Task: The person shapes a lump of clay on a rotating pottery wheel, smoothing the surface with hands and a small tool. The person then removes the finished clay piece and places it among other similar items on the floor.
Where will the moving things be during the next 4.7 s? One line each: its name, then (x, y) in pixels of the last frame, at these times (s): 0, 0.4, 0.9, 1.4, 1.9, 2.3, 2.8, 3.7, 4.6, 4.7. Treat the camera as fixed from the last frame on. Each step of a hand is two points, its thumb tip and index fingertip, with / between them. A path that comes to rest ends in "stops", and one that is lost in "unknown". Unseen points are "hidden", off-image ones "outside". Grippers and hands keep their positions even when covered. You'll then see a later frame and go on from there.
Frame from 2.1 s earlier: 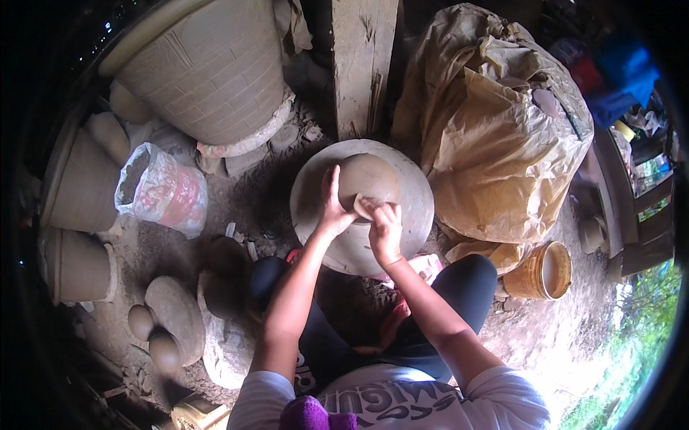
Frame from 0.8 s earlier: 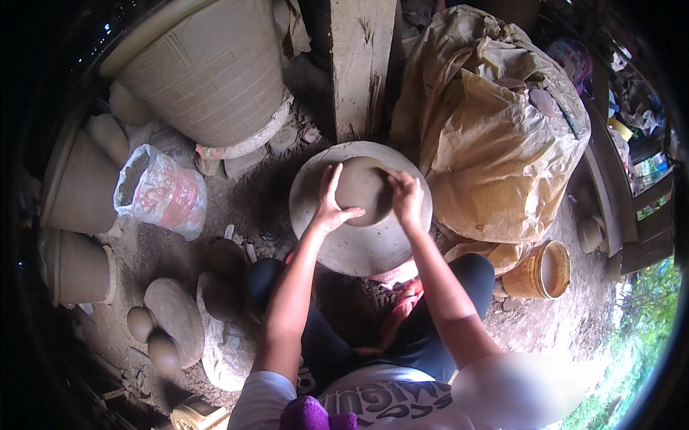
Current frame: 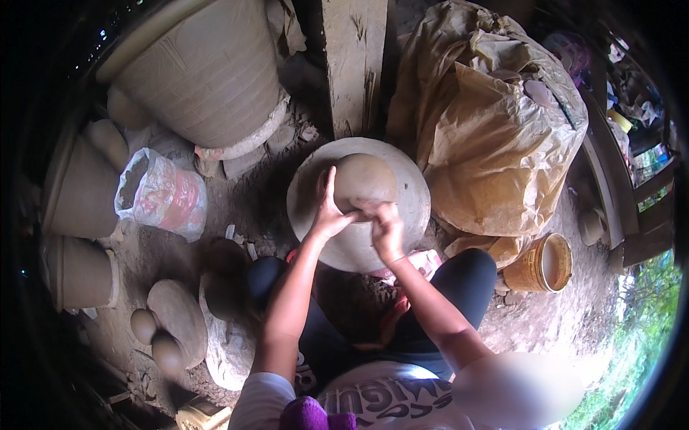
small flat scraper: (366, 207) (363, 214) (366, 216) (383, 198) (391, 190) (399, 178) (401, 183) (406, 188) (372, 210) (400, 189)
right hand: (372, 215)/(362, 204) (371, 225)/(363, 213) (370, 219)/(368, 211) (387, 209)/(385, 197) (393, 200)/(392, 190) (397, 183)/(395, 173) (396, 192)/(396, 183) (402, 192)/(400, 187) (377, 219)/(371, 208) (399, 194)/(398, 187)

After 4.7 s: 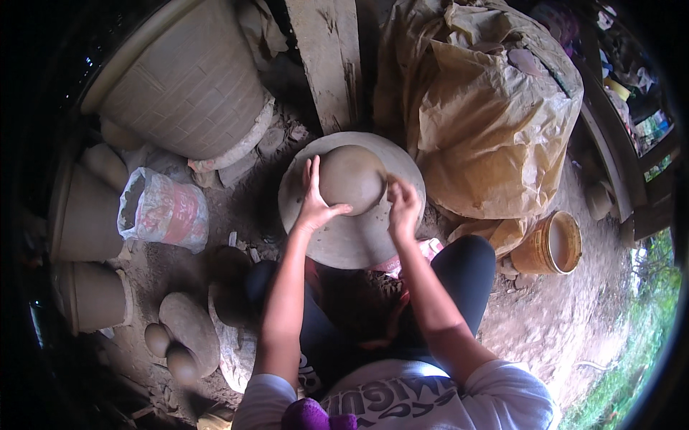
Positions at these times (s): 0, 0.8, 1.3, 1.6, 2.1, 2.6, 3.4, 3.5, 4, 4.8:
small flat scraper: (391, 180) (368, 201) (364, 202) (390, 176) (388, 172) (393, 177) (358, 209) (374, 188) (375, 189) (374, 225)
left hand: (351, 210)/(314, 157) (359, 211)/(322, 161) (359, 209)/(322, 158) (348, 211)/(319, 155) (345, 210)/(318, 154) (350, 212)/(318, 156) (357, 213)/(320, 162) (353, 213)/(317, 159) (352, 215)/(318, 159) (368, 242)/(362, 211)
right hand: (391, 185)/(389, 178) (375, 217)/(369, 203) (373, 212)/(366, 198) (389, 179)/(387, 173) (385, 179)/(383, 172) (388, 182)/(385, 175) (367, 217)/(356, 206) (382, 197)/(378, 185) (383, 195)/(377, 185) (376, 222)/(368, 217)

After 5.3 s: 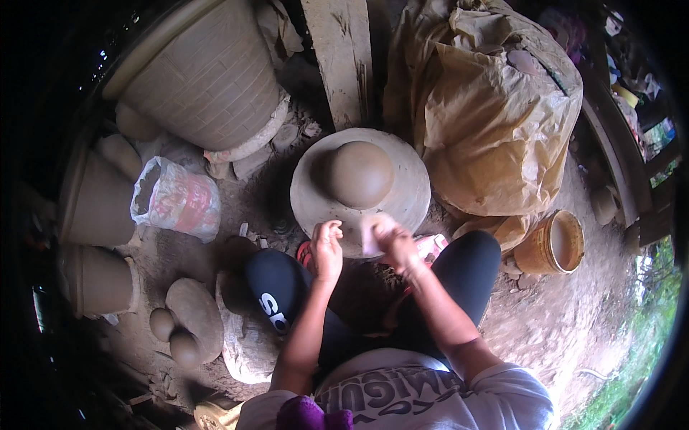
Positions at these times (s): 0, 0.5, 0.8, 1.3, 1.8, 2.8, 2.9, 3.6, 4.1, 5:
small flat scraper: (372, 234) (410, 186) (401, 173) (400, 179) (400, 174) (398, 185) (398, 185) (399, 182) (400, 175) (401, 184)
left hand: (333, 229)/(337, 225) (341, 218)/(339, 221) (369, 167)/(375, 148) (376, 163)/(373, 144) (377, 175)/(379, 152) (378, 165)/(366, 143) (378, 164)/(365, 143) (378, 163)/(365, 145) (376, 176)/(378, 154) (379, 170)/(374, 149)
right hand: (379, 229)/(375, 224) (406, 185)/(408, 183) (399, 171)/(399, 167) (397, 179)/(395, 175) (396, 172)/(393, 168) (394, 184)/(393, 181) (394, 184)/(393, 181) (395, 185)/(395, 182) (397, 173)/(395, 171) (395, 187)/(394, 183)

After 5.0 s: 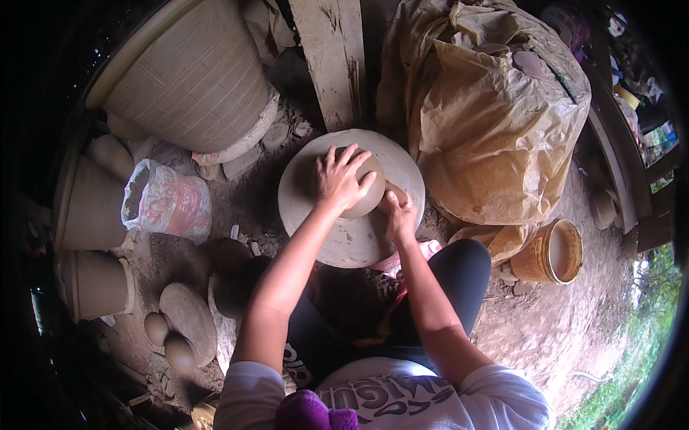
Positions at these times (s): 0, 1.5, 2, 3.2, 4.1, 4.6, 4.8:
small flat scraper: (394, 189) (393, 183) (390, 187) (392, 180) (393, 182) (391, 175) (387, 186)
left hand: (370, 175)/(365, 153) (373, 167)/(361, 141) (368, 163)/(351, 143) (368, 181)/(367, 157) (372, 162)/(354, 145) (369, 175)/(368, 151) (371, 162)/(356, 142)
right hand: (388, 192)/(387, 188) (392, 182)/(387, 179) (391, 186)/(386, 183) (391, 179)/(385, 175) (392, 185)/(388, 179) (390, 177)/(385, 172) (385, 189)/(382, 183)

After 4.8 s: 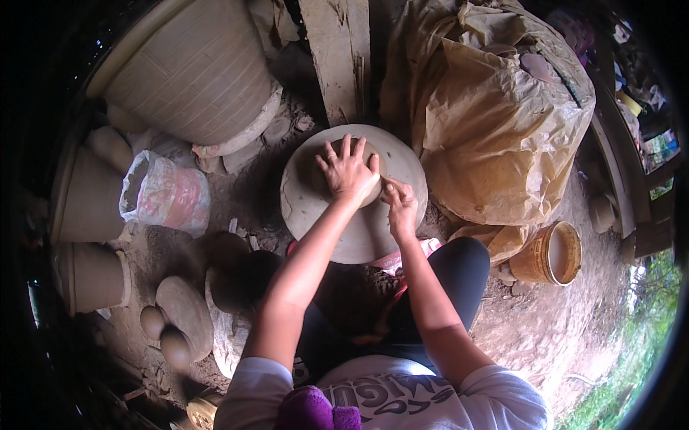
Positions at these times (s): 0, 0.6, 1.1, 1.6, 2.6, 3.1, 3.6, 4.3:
small flat scraper: (390, 183) (387, 180) (391, 169) (392, 174) (387, 182) (390, 178) (387, 176) (390, 167)
left hand: (374, 158)/(359, 137) (367, 160)/(358, 143) (369, 172)/(372, 151) (376, 165)/(379, 147) (334, 243)/(330, 245) (287, 169)/(272, 176) (342, 248)/(338, 246) (367, 263)/(363, 263)
right hand: (388, 186)/(384, 179) (387, 184)/(384, 178) (391, 173)/(388, 168) (390, 179)/(388, 173) (385, 186)/(383, 182) (390, 184)/(388, 179) (387, 181)/(385, 176) (392, 172)/(391, 165)

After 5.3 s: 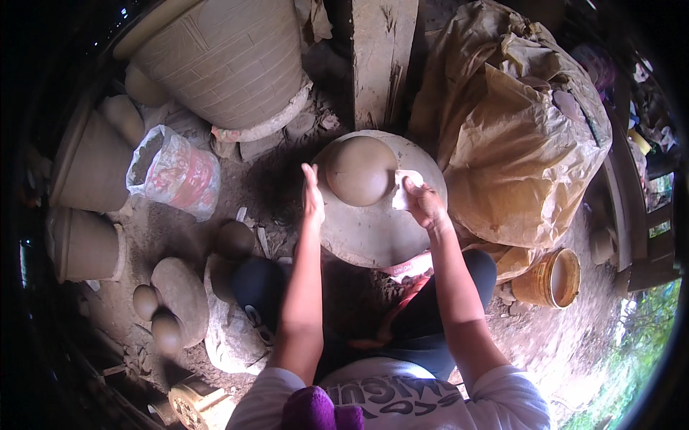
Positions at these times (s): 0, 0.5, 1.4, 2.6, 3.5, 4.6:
rounded clay piece: (361, 171) (383, 183) (378, 178) (377, 181) (379, 182) (381, 185)
small flat scraper: (406, 188) (432, 175) (411, 182) (402, 176) stops
left hand: (303, 173)/(316, 168) (331, 199)/(344, 199) (319, 205)/(299, 207) (362, 257)/(358, 256) (388, 275)/(383, 270) (320, 210)/(304, 215)
right hand: (408, 178)/(402, 174) (436, 165)/(429, 162) (412, 185)/(412, 179) (409, 185)/(401, 175) (403, 183)/(393, 175) (404, 185)/(394, 177)

